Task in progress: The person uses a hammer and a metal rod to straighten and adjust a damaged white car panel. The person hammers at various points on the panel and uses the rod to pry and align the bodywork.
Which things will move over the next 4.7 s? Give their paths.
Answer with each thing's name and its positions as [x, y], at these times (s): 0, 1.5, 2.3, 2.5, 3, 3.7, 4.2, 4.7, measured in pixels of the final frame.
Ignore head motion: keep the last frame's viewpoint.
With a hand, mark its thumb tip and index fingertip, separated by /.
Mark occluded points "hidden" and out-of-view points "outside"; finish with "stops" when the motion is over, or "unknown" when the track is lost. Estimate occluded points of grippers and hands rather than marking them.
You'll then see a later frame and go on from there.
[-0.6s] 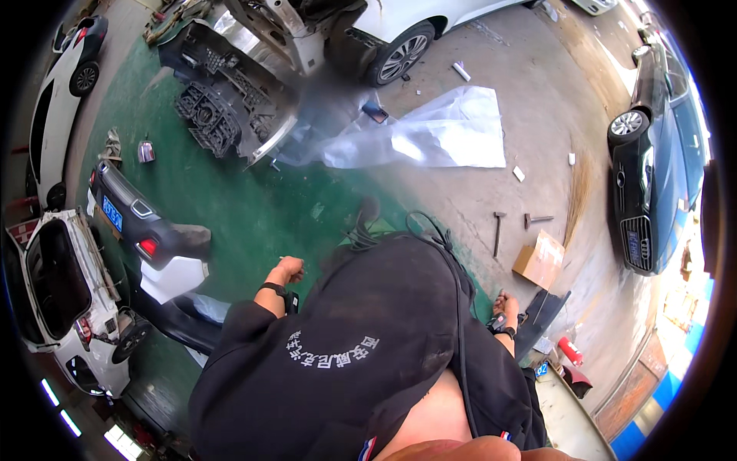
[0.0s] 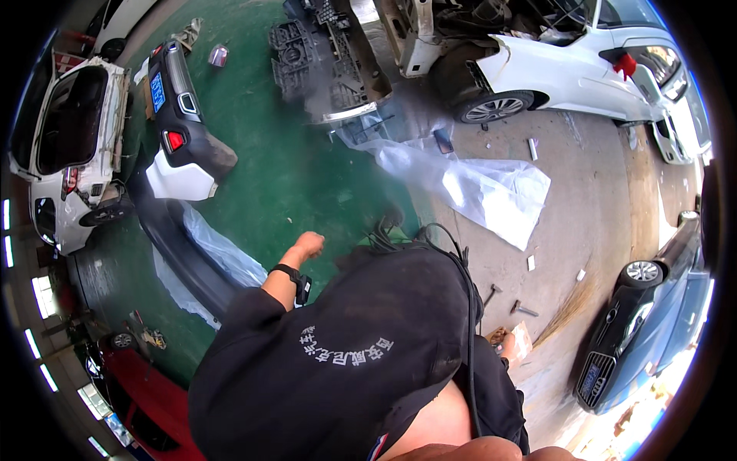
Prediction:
small dark metal piece: hidden [497, 228] [380, 113] [327, 71] [304, 47] outside outside outside
left hand: [323, 240]/[323, 245] [311, 320]/[311, 324] [251, 283]/[254, 284] [223, 254]/[227, 254] [197, 207]/[194, 206] [181, 133]/[179, 133] [189, 98]/[187, 95] [178, 42]/[180, 44]
right hand: [502, 327]/[503, 328] [497, 218]/[491, 220] [379, 114]/[377, 115] [327, 68]/[325, 72] [305, 43]/[302, 43] outside outside outside

